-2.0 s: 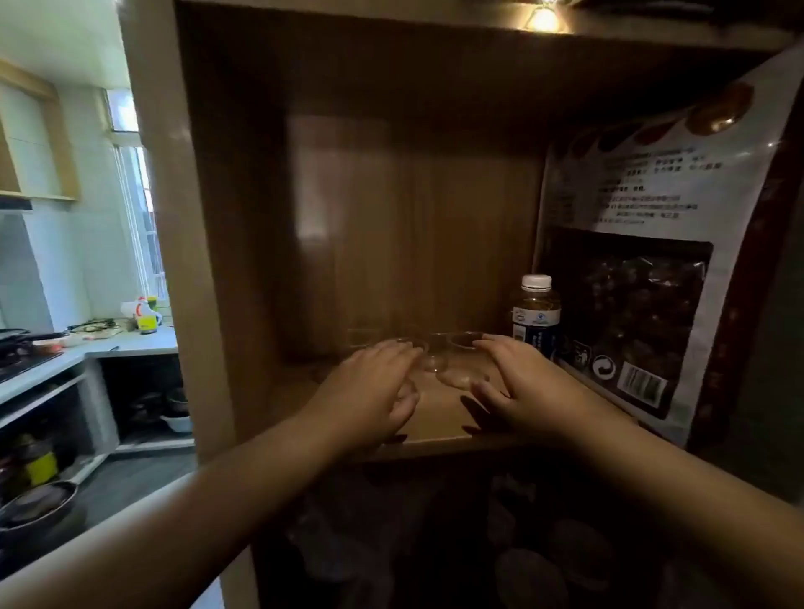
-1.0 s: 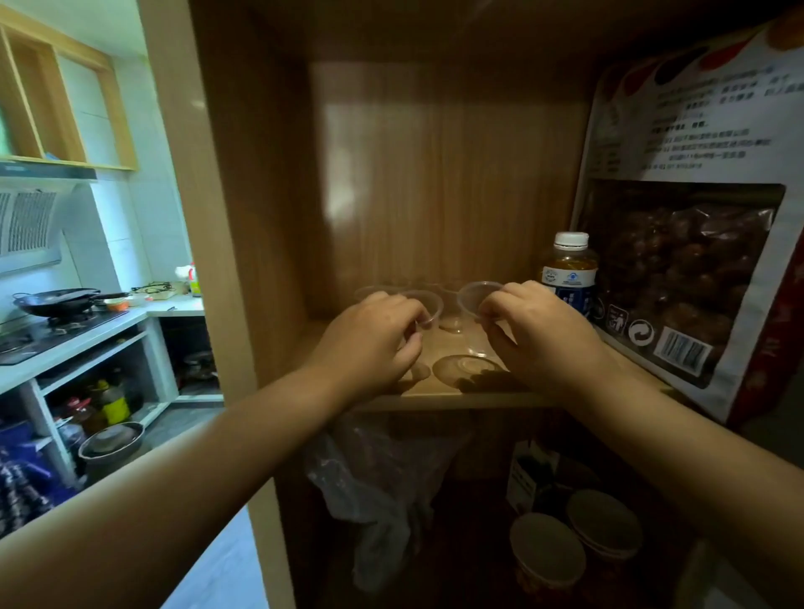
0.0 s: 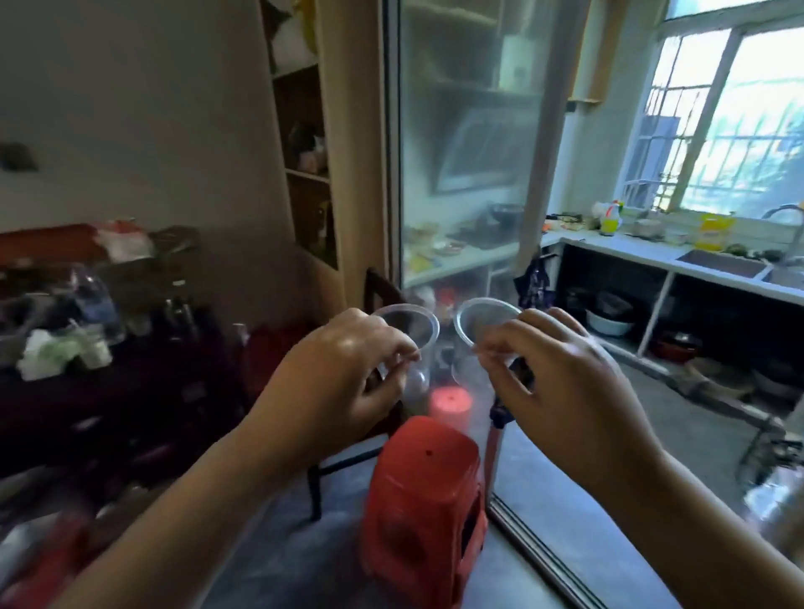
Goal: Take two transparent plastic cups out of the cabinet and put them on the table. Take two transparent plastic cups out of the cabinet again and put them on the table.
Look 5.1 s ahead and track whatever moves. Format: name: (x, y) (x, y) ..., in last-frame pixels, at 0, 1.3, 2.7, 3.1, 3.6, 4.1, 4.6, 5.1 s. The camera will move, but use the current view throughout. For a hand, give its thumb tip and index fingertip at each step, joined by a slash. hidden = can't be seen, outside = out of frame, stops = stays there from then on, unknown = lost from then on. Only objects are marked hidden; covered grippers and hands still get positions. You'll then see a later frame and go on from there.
transparent plastic cup: (408, 347) (100, 304) (157, 325) (158, 334) (154, 319) (121, 294) (63, 252) hidden
transparent plastic cup: (484, 339) (139, 298) (188, 318) (188, 324) (181, 313) (180, 319) (180, 319) hidden
left hand: (407, 365)/(413, 361) (102, 306)/(107, 305) (159, 322)/(163, 319) (161, 330)/(162, 326) (157, 318)/(153, 311) (126, 268)/(124, 258) (154, 217)/(166, 199) (260, 298)/(311, 259)
right hand: (485, 358)/(484, 355) (138, 296)/(137, 295) (188, 316)/(182, 316) (189, 322)/(183, 323) (183, 309)/(179, 307) (145, 267)/(158, 260) (153, 217)/(188, 211) (219, 301)/(305, 285)

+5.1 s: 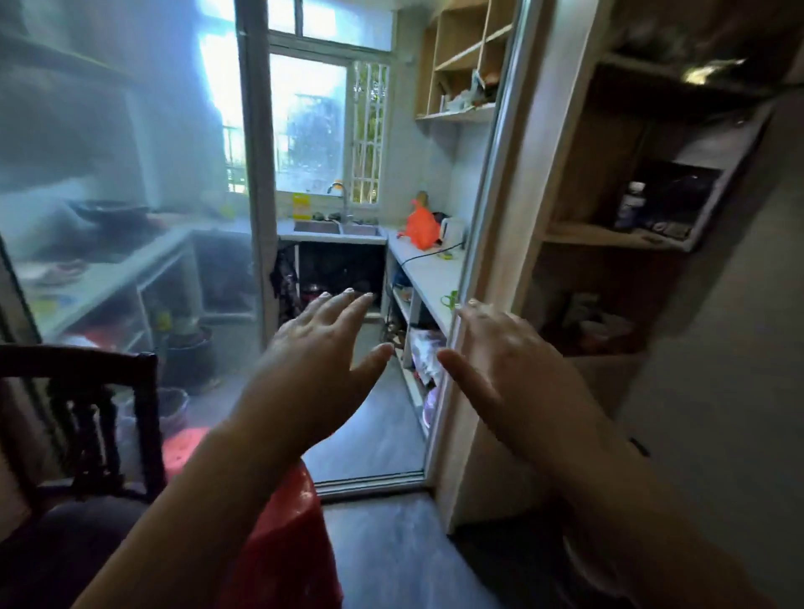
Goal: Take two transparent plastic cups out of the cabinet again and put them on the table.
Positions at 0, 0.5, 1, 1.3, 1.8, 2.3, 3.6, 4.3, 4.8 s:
transparent plastic cup: hidden hidden (548, 213) (548, 213) (548, 213) (551, 209) (540, 219) (388, 350) (90, 539)
transparent plastic cup: hidden hidden (581, 214) (581, 214) (581, 214) (581, 209) (568, 214) (415, 326) (155, 464)
left hand: (393, 341)/(373, 285) (573, 282)/(561, 243) (600, 242)/(597, 216) (597, 229)/(591, 208) (579, 214)/(573, 193) (571, 209)/(569, 197) (569, 217)/(561, 223) (433, 342)/(428, 362) (143, 514)/(148, 549)
right hand: (436, 349)/(454, 297) (633, 282)/(640, 255) (625, 239)/(631, 222) (615, 225)/(620, 211) (594, 210)/(593, 196) (585, 211)/(582, 204) (578, 219)/(575, 222) (431, 328)/(431, 333) (184, 458)/(191, 452)

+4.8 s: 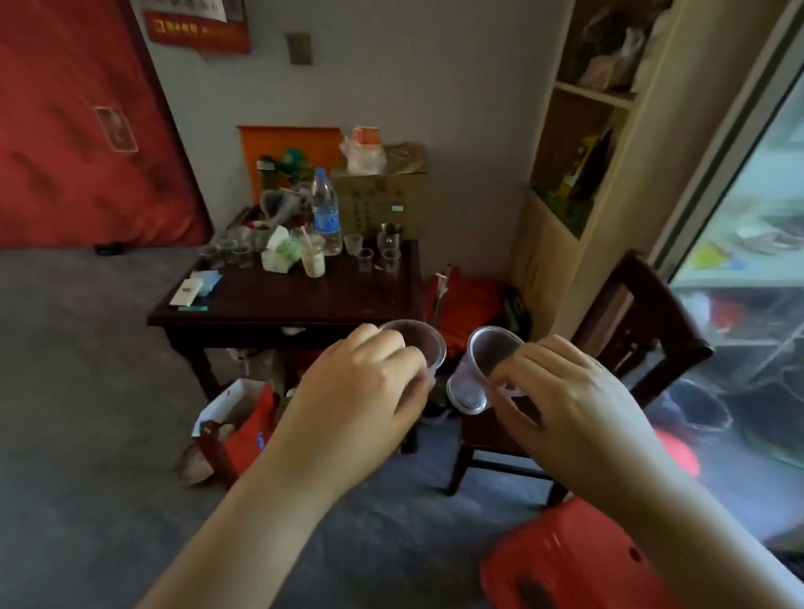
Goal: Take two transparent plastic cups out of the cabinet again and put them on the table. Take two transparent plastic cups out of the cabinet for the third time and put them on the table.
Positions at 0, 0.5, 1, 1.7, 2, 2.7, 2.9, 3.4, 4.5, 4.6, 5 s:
transparent plastic cup: (415, 353) (341, 271) (347, 252) (365, 256) (367, 263) (367, 266) (366, 264) (361, 227) hidden hidden hidden
transparent plastic cup: (484, 367) (382, 275) (373, 246) (385, 255) (385, 259) (387, 266) (387, 264) (377, 237) hidden hidden hidden
left hand: (423, 371)/(405, 391) (348, 275)/(341, 291) (347, 256)/(347, 261) (366, 260)/(368, 259) (369, 270)/(370, 268) (370, 273)/(372, 269) (370, 270)/(372, 265) (363, 227)/(365, 225) (453, 491)/(571, 464) outside unknown
right hand: (494, 387)/(505, 392) (389, 284)/(389, 286) (377, 253)/(374, 252) (390, 261)/(386, 258) (390, 265)/(384, 263) (395, 274)/(386, 271) (395, 271)/(386, 266) (383, 240)/(385, 234) (393, 597)/outside unknown

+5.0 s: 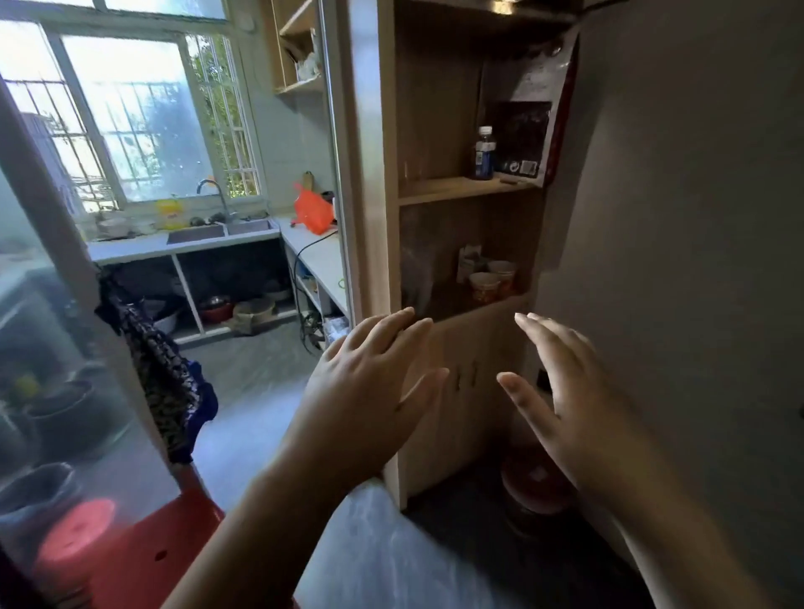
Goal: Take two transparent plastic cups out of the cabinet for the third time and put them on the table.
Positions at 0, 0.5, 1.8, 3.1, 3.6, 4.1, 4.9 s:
transparent plastic cup: hidden (403, 170) (403, 170) (433, 165) (342, 199) (184, 359) outside
transparent plastic cup: hidden (424, 167) (424, 167) (455, 165) (374, 190) (227, 306) outside
left hand: (446, 368)/(432, 317) (459, 216)/(447, 195) (433, 167)/(417, 150) (455, 164)/(450, 168) (383, 191)/(374, 200) (252, 333)/(251, 344) outside
right hand: (497, 371)/(512, 308) (491, 219)/(497, 191) (430, 164)/(425, 156) (469, 167)/(461, 170) (394, 186)/(392, 193) (269, 303)/(255, 308) outside

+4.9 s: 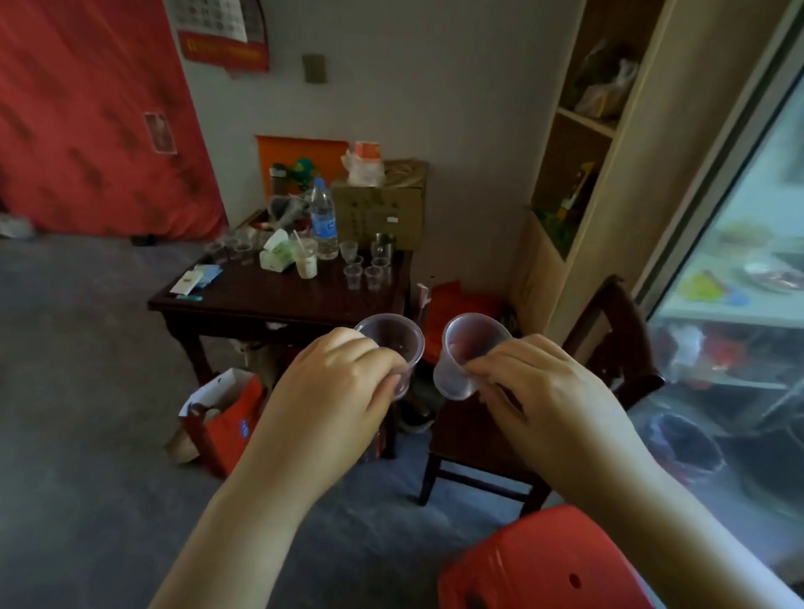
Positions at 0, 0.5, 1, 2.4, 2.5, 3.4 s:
transparent plastic cup: (391, 352) (309, 291) (306, 247) (354, 280) (354, 280) (349, 270)
transparent plastic cup: (469, 354) (343, 285) (327, 240) (372, 282) (373, 282) (364, 264)
left hand: (391, 374)/(397, 380) (312, 298)/(315, 307) (304, 251)/(309, 254) (349, 286)/(355, 286) (348, 286)/(355, 287) (347, 273)/(353, 268)
right hand: (482, 383)/(465, 369) (350, 295)/(346, 303) (328, 248)/(321, 246) (372, 287)/(368, 287) (373, 287)/(370, 287) (366, 268)/(367, 265)

